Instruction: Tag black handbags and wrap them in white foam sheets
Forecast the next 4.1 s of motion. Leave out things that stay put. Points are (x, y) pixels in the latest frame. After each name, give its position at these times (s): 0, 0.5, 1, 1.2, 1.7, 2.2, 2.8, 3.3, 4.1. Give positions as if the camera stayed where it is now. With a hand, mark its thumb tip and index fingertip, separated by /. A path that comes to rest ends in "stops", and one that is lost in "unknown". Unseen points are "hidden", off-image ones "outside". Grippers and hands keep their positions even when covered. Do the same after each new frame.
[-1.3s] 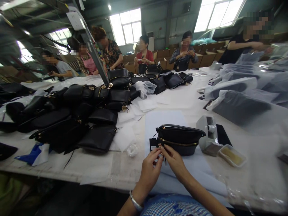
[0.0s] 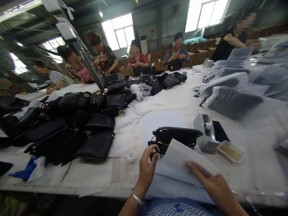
small white foam sheet: (185, 163) (174, 164) (163, 156) (162, 157) (160, 152) (157, 157) (159, 161) (161, 159) (160, 155)
left hand: (159, 155)/(158, 148) (160, 152)/(157, 147) (157, 159)/(160, 151) (152, 155)/(152, 149) (160, 153)/(160, 158) (157, 152)/(160, 159) (155, 151)/(159, 150) (157, 152)/(161, 150) (158, 152)/(158, 150)
right hand: (187, 169)/(186, 165) (177, 163)/(174, 158) (164, 148)/(159, 149) (163, 148)/(159, 149) (163, 152)/(161, 150) (161, 153)/(160, 150) (167, 153)/(162, 150) (169, 153)/(165, 156) (163, 154)/(163, 152)

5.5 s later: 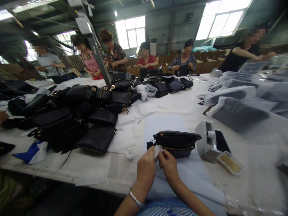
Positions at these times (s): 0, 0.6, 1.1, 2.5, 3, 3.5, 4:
small white foam sheet: (156, 154) (158, 151) (154, 158) (157, 158) (156, 157) (156, 159) (157, 162)
left hand: (153, 155)/(157, 148) (153, 158)/(155, 145) (155, 156)/(154, 147) (163, 156)/(160, 154) (161, 156)/(159, 155) (160, 158)/(159, 155) (161, 158)/(161, 157)
right hand: (158, 151)/(159, 158) (160, 153)/(157, 159) (159, 152)/(159, 160) (225, 153)/(220, 151) (204, 163)/(202, 165) (161, 152)/(162, 160) (162, 154)/(157, 152)

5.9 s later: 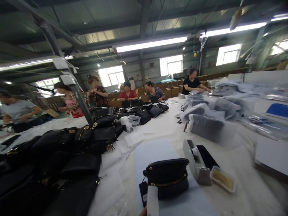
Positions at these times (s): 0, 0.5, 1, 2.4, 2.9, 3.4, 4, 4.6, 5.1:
black handbag with gold zipper: (167, 178) (167, 178) (167, 178) (167, 178) (167, 178) (167, 178) (166, 178) (156, 155) (163, 181)
small white foam sheet: hidden hidden (152, 210) (151, 210) (152, 210) (152, 210) (154, 206) (143, 180) (143, 214)

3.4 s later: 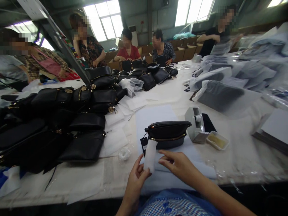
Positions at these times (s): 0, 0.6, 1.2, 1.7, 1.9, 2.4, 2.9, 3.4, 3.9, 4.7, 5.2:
black handbag with gold zipper: (168, 134) (167, 137) (159, 118) (163, 138) (164, 140) (166, 138) (166, 139) (165, 140) (164, 140) (163, 138) (165, 138)
small white foam sheet: (150, 156) (153, 154) (144, 137) (143, 158) (144, 157) (146, 155) (148, 153) (142, 152) (137, 151) stops
crumpled clear plastic wrap: (124, 154) (124, 154) (124, 154) (124, 154) (124, 154) (124, 154) (124, 154) (124, 154) (117, 151) (107, 127) (107, 127)
left hand: (147, 165)/(143, 154) (165, 170)/(169, 164) (167, 163)/(167, 161) unknown
right hand: (161, 157)/(158, 149) (177, 139)/(168, 128) (171, 121)/(164, 113) (180, 143)/(169, 140) (181, 147)/(170, 143) (184, 147)/(175, 139) (184, 148)/(175, 140) (183, 150)/(172, 142) (183, 150)/(171, 142) (180, 148)/(168, 141) (177, 148)/(167, 141)

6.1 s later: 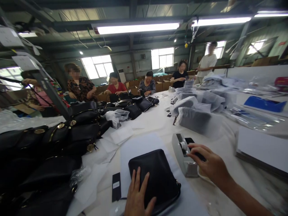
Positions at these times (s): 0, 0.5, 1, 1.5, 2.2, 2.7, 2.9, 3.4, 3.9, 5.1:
black handbag with gold zipper: (154, 180) (152, 176) (153, 174) (153, 173) (152, 181) (154, 189) (154, 189) (155, 193) (157, 189) (157, 189)
large translucent white wrapping sheet: (144, 146) (144, 146) (139, 147) (139, 148) (141, 147) (141, 153) (139, 167) (149, 171) (149, 168) outside
left hand: (147, 196)/(148, 173) (149, 199)/(148, 174) (155, 197)/(148, 174) (150, 191)/(147, 174) (146, 194)/(145, 172) (126, 159)/(123, 148) (122, 176)/(126, 172) (141, 187)/(145, 171) (155, 189)/(153, 171) (157, 192)/(155, 174)
right hand: (190, 154)/(191, 152) (145, 142)/(144, 138) (145, 141)/(144, 136) (145, 140)/(145, 141) (146, 144)/(142, 139) (156, 160)/(147, 152) (160, 163)/(152, 158) (165, 174)/(156, 172) (162, 151)/(163, 140) outside

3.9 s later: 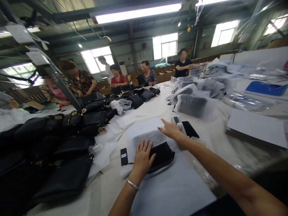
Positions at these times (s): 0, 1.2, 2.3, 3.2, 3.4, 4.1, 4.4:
black handbag with gold zipper: (155, 154) (155, 154) (155, 151) (153, 147) stops
large translucent white wrapping sheet: (148, 139) (159, 190) (155, 150) stops
left hand: (154, 154)/(152, 142) (155, 155)/(154, 145) (145, 143)/(145, 146) (153, 151)/(156, 142) stops
right hand: (160, 128)/(161, 120) (185, 200)/(181, 203) (156, 136)/(158, 137) (170, 128)/(167, 125) (183, 129)/(183, 130) (187, 139)/(185, 141) (187, 145)/(187, 148)

